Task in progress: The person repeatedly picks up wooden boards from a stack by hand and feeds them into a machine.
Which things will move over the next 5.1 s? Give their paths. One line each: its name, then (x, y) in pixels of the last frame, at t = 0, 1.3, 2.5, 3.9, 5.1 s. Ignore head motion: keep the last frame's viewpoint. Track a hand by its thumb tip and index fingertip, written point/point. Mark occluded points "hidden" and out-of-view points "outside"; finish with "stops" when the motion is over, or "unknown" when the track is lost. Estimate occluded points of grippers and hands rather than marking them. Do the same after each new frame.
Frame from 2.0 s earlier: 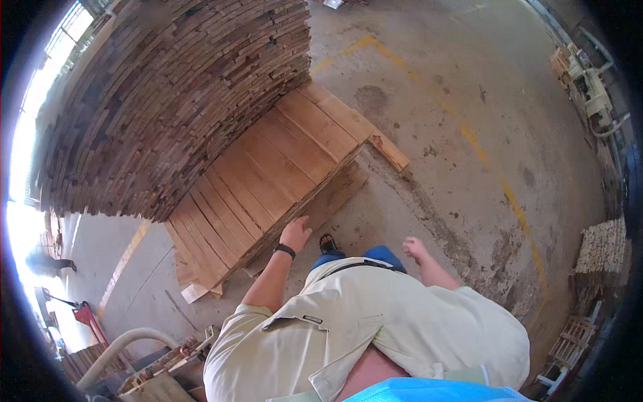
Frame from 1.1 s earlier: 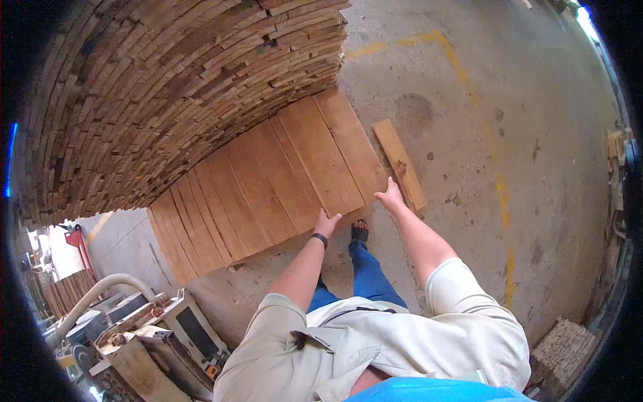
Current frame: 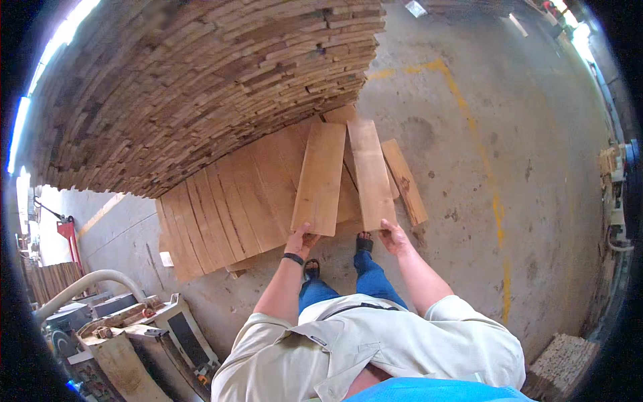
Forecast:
wide plain wooden board: (320, 179) (240, 354) outside (166, 394) (159, 392)
narrower plain wooden board: (371, 174) (326, 314) (176, 373) (160, 371) (152, 371)
left hand: (306, 225)/(306, 222) (252, 364)/(254, 355) outside/(214, 401) (185, 388)/(185, 386) (169, 385)/(170, 382)
right hand: (385, 221)/(382, 218) (366, 327)/(367, 313) (198, 370)/(198, 364) (168, 365)/(171, 362) (158, 369)/(160, 363)

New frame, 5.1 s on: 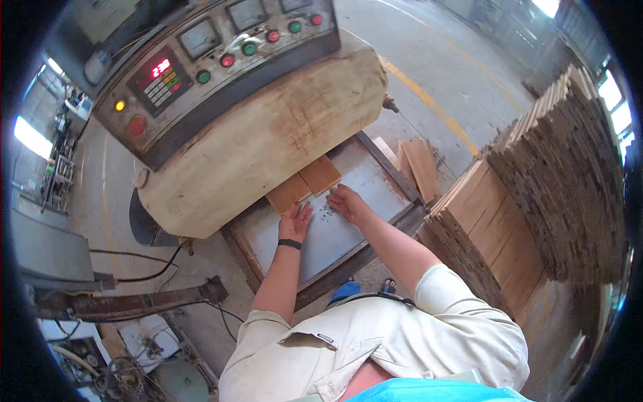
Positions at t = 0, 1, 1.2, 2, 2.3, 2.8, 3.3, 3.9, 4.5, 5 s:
wooden board with thin center streak: (465, 186) (465, 186) (465, 186) (465, 186) (465, 186) (469, 192) (477, 185) (470, 220) (398, 247) (299, 264)
wooden board with dark center crack: (479, 202) (479, 202) (479, 202) (479, 202) (479, 202) (482, 210) (493, 205) (491, 256) (468, 241) (372, 224)
left hand: (293, 205)/(297, 205) (440, 298)/(440, 292) (455, 308)/(455, 303) (445, 235)/(441, 237) (446, 218)/(439, 222) (452, 211)/(448, 219) (465, 203)/(463, 206) (460, 243)/(457, 242) (401, 304)/(395, 290) (322, 312)/(319, 303)
right hand: (334, 189)/(332, 186) (405, 370)/(403, 371) (393, 380)/(393, 379) (459, 290)/(456, 289) (464, 254)/(459, 253) (470, 236)/(458, 246) (488, 230)/(483, 231) (488, 287)/(486, 283) (486, 293)/(481, 280) (411, 266)/(405, 260)

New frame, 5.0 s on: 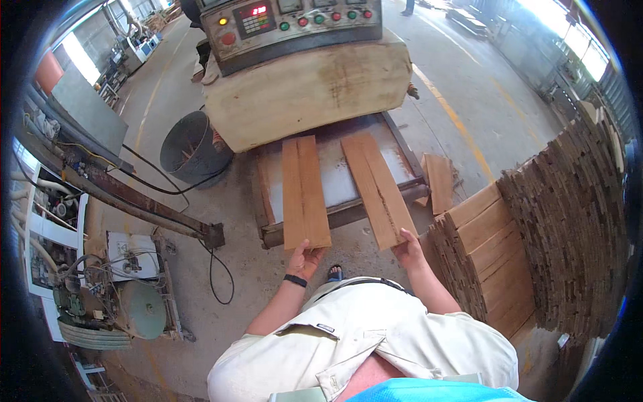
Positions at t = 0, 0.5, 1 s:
wooden board with thin center streak: (304, 192) (306, 183) (308, 178)
wooden board with dark center crack: (378, 190) (363, 176) (358, 166)
left hand: (308, 242)/(308, 236) (321, 234)/(325, 235) (318, 218)/(322, 219)
right hand: (402, 230)/(398, 226) (390, 227)/(386, 227) (387, 199)/(381, 203)

